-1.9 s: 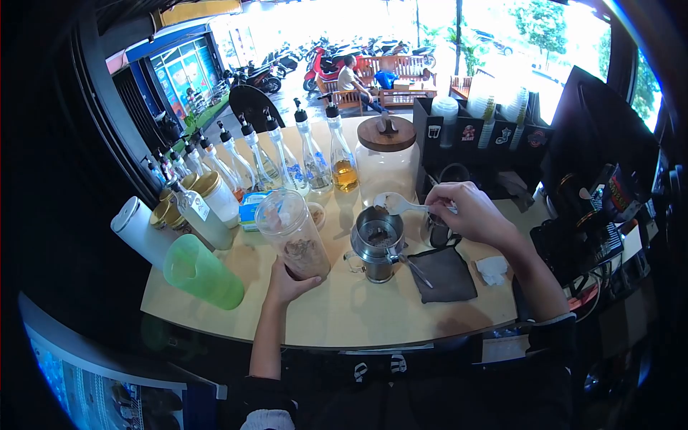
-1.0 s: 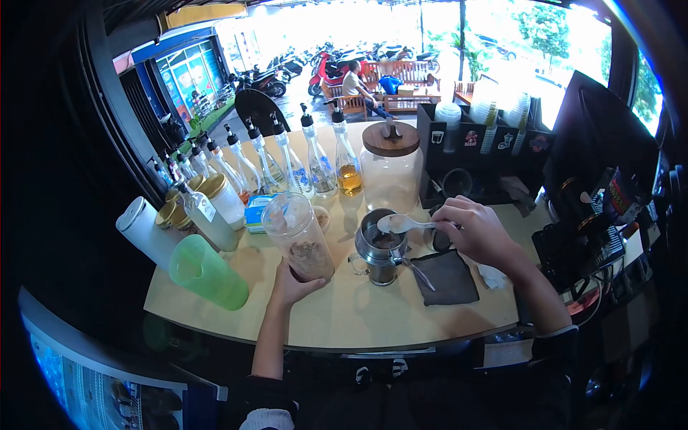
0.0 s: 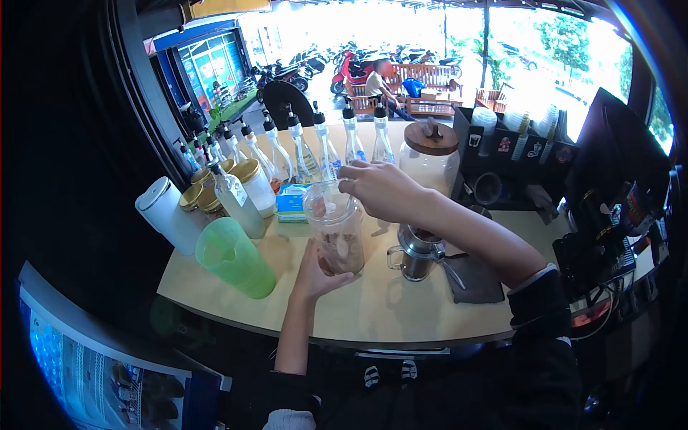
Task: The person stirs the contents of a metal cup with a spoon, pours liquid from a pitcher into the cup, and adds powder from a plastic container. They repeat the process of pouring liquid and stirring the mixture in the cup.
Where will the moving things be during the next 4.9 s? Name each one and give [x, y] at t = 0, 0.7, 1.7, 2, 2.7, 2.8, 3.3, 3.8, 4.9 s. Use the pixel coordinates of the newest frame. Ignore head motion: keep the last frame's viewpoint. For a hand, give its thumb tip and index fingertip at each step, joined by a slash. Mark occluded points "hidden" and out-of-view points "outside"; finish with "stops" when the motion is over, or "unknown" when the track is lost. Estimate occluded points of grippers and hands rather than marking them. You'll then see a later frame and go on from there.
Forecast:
white plastic spoon: [344, 224] [328, 217] stops
small steel pitcher: [485, 232] [485, 232] [476, 192] [465, 188] [456, 189] [455, 190] [456, 192] [458, 187] [457, 184]
left hand: [353, 273]/[330, 230] [424, 243]/[408, 194] [429, 254]/[416, 209] [430, 255]/[415, 209] unknown
right hand: [360, 192]/[349, 188] [496, 226]/[496, 221] [496, 178]/[500, 181] [474, 175]/[482, 173] [458, 181]/[470, 172] [457, 181]/[469, 172] [457, 183]/[468, 172] [460, 178]/[475, 173] [461, 175]/[470, 163]

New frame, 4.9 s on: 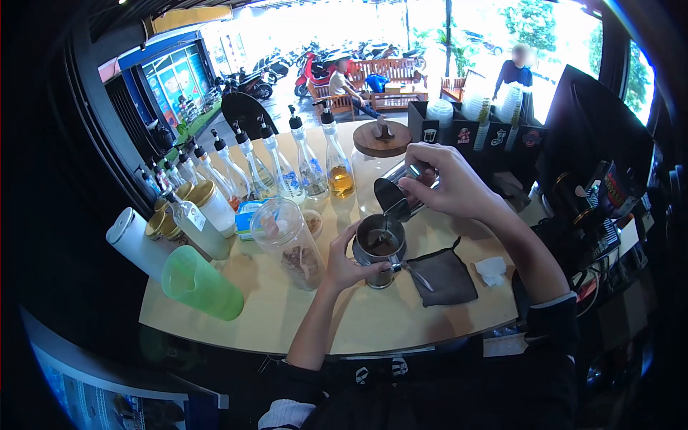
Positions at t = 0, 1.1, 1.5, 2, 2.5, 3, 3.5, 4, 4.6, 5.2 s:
steel cup with flanged base: [380, 241] [380, 241] [379, 241] [375, 234] [372, 228] [375, 236] [381, 239] [379, 237] [377, 234] [381, 231]
small steel pitcher: [403, 190] [394, 206] [429, 204] [456, 229] [452, 224] [461, 226] stops
metal spoon: [418, 276] [418, 276] [418, 276] [418, 276] [418, 276] [409, 264] [409, 261] [444, 216] [398, 232] [400, 229]
left hand: [387, 265]/[369, 218] [388, 264]/[369, 217] [387, 263]/[368, 217] [382, 257]/[364, 210] [380, 248]/[358, 199] [381, 257]/[362, 209] [389, 261]/[369, 209] [385, 258]/[364, 207] [382, 257]/[369, 207] [384, 259]/[378, 204]
right hand: [405, 181]/[415, 166] [396, 194]/[408, 180] [426, 183]/[441, 181] [458, 205]/[464, 211] [456, 210]/[458, 214] [409, 272]/[411, 262] [413, 265]/[415, 259] [465, 234]/[456, 218] [423, 248]/[410, 227] [423, 245]/[408, 221]

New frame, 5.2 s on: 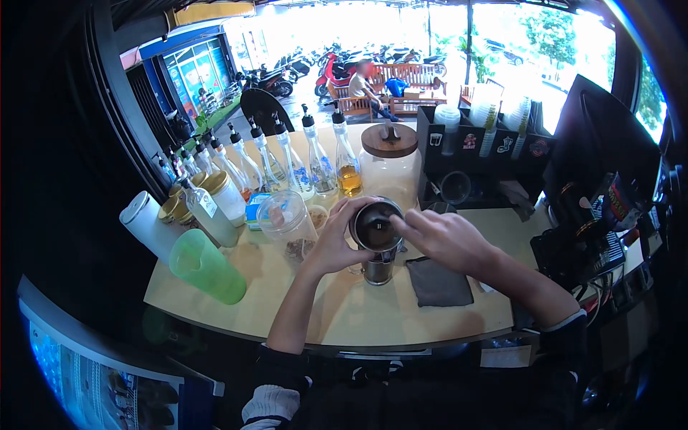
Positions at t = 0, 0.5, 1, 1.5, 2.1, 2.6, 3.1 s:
metal spoon: [392, 224] [390, 236] [406, 212] [410, 212] [416, 210] [419, 220] [419, 225]
right hand: [416, 242]/[403, 218] [416, 251]/[400, 231] [409, 209]/[402, 210] [419, 203]/[412, 205] [421, 199]/[414, 202] [427, 219]/[421, 217] [421, 227]/[414, 223]

